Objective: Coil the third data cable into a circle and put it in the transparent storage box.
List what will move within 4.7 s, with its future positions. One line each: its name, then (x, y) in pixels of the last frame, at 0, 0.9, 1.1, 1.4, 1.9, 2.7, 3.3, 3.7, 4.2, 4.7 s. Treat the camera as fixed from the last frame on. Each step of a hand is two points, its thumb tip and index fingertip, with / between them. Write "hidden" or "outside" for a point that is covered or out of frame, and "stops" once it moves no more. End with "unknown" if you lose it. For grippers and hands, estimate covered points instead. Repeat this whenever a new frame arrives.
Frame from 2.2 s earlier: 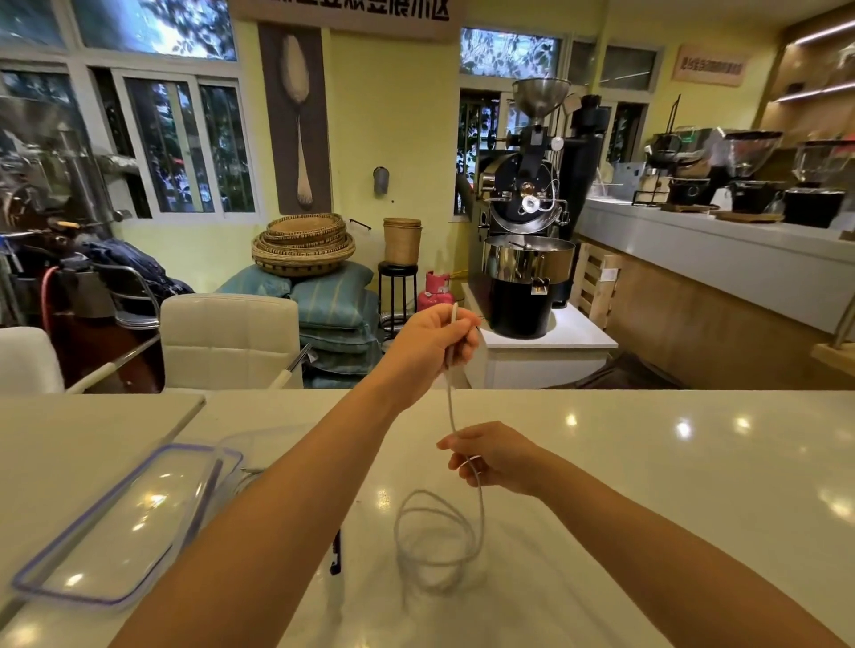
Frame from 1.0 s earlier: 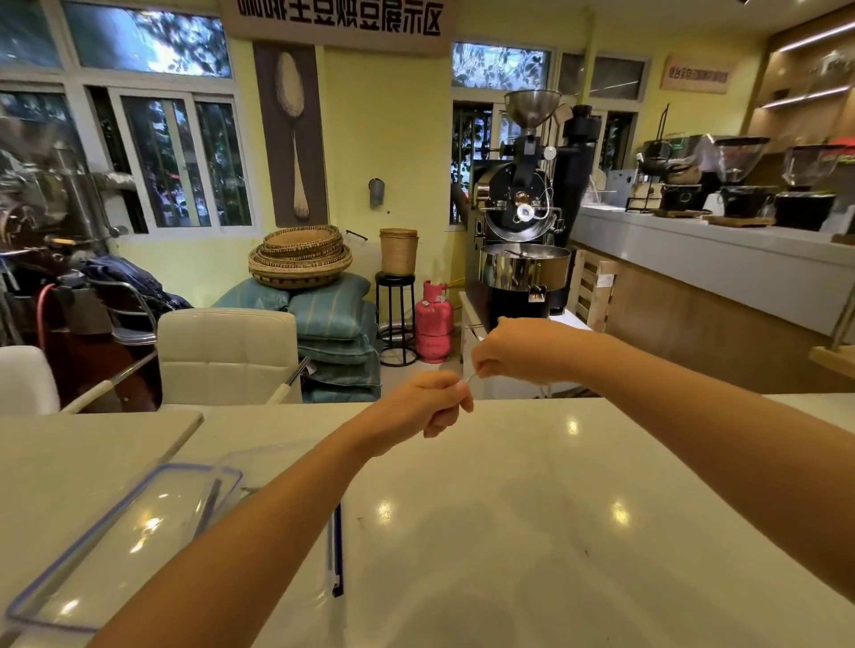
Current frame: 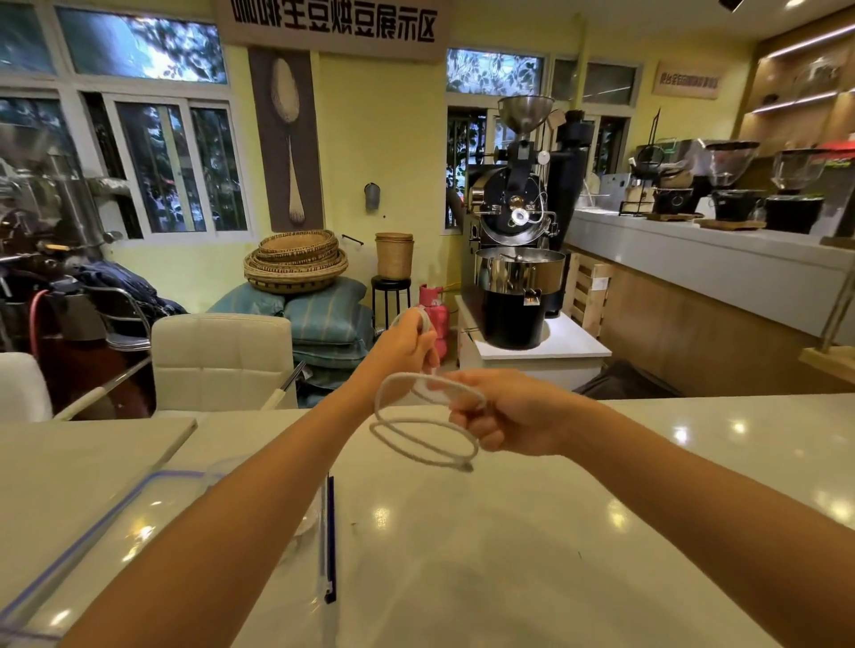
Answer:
white data cable: (425, 417) (473, 383) (474, 421) (450, 429) (451, 397) (461, 365) (452, 363) (451, 405) (442, 383) (424, 405)
left hand: (432, 323)/(431, 339) (472, 367)/(491, 387) (477, 361)/(496, 386) (467, 326)/(487, 349) (435, 323)/(446, 340) (478, 370)/(483, 383) (460, 371)/(474, 396) (468, 366)/(477, 389) (453, 302)/(464, 322) (418, 320)/(428, 329)
right hand: (444, 401)/(416, 400) (484, 323)/(478, 330) (465, 359)/(463, 373) (442, 349)/(423, 386) (415, 417)/(413, 417) (458, 302)/(435, 315) (460, 290)/(436, 300) (448, 341)/(445, 351) (417, 421)/(417, 442) (429, 400)/(441, 454)

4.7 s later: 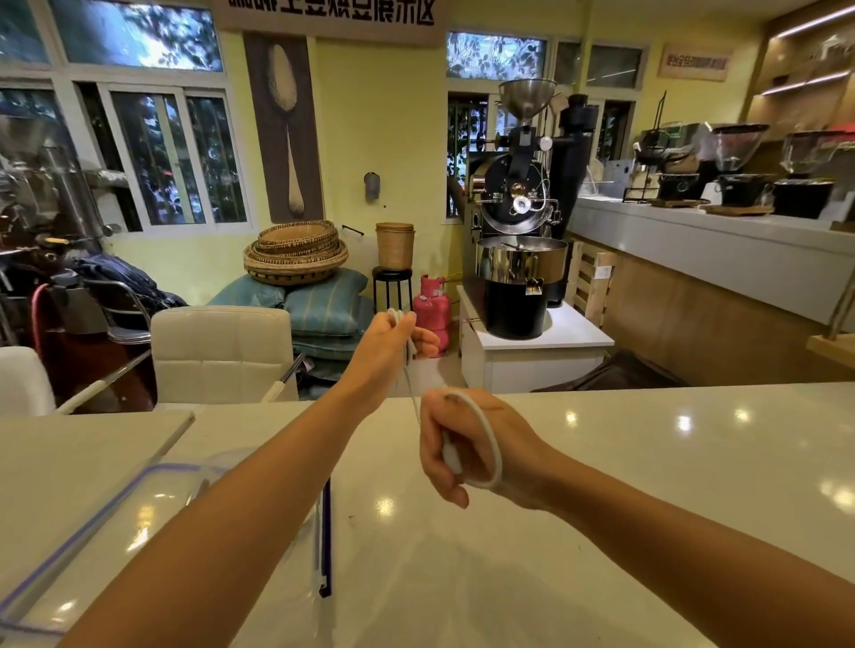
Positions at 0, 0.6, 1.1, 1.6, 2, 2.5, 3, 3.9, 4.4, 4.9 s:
white data cable: (417, 398) (465, 399) (486, 373) (402, 362) (423, 378) (440, 376) (437, 390) (436, 392) (424, 390) (399, 397)
left hand: (413, 310)/(422, 320) (461, 363)/(485, 414) (501, 357)/(523, 375) (422, 338)/(431, 343) (439, 352)/(459, 382) (447, 359)/(474, 371) (443, 362)/(467, 380) (427, 359)/(439, 379) (413, 357)/(427, 371) (391, 359)/(410, 367)
right hand: (420, 393)/(432, 449) (520, 232)/(513, 245) (484, 377)/(483, 394) (405, 459)/(401, 448) (451, 326)/(448, 337) (442, 342)/(431, 356) (446, 365)/(444, 380) (437, 386)/(419, 386) (414, 411)/(402, 368) (407, 383)/(400, 347)

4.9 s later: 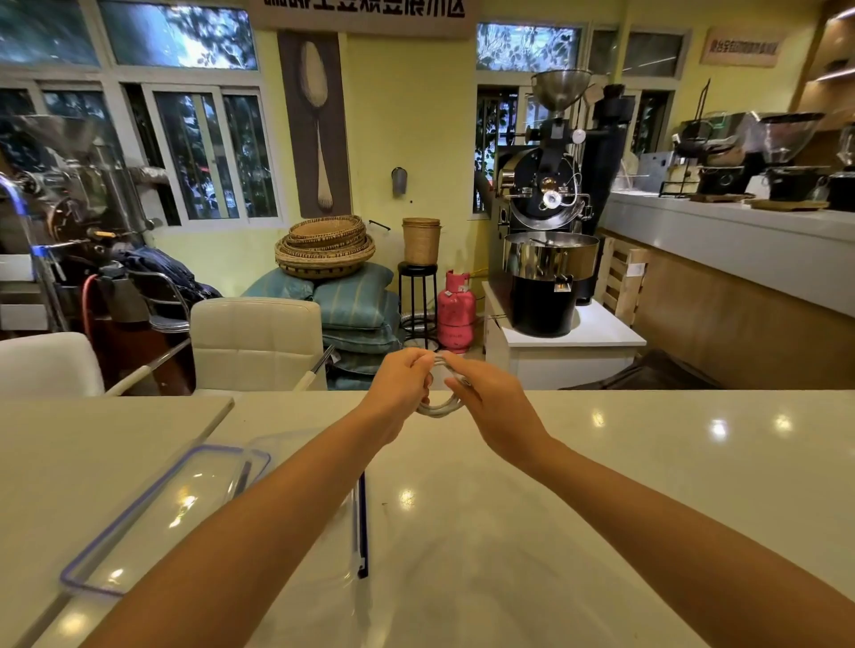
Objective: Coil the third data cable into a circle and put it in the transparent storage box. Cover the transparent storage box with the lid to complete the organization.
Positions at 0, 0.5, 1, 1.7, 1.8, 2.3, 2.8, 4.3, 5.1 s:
white data cable: (440, 387) (374, 430) (293, 517) (308, 557) (307, 557) (316, 549) stops
clear lid with blue rim: (168, 517) (168, 517) (168, 517) (168, 517) (168, 517) (168, 517) (178, 523) (256, 456) (296, 499)
left hand: (428, 351)/(446, 359) (381, 400)/(379, 415) (298, 484)/(275, 510) (314, 533)/(306, 528) (317, 532)/(309, 525) (194, 437)/(199, 441) (106, 525)/(95, 527) (202, 433)/(202, 442) (238, 470)/(245, 492)
right hand: (444, 375)/(437, 340) (391, 409)/(384, 382) (316, 479)/(309, 474) (324, 526)/(330, 502) (321, 528)/(330, 504) (221, 445)/(238, 426) (129, 528)/(172, 512) (302, 426)/(312, 405) (343, 474)/(343, 468)

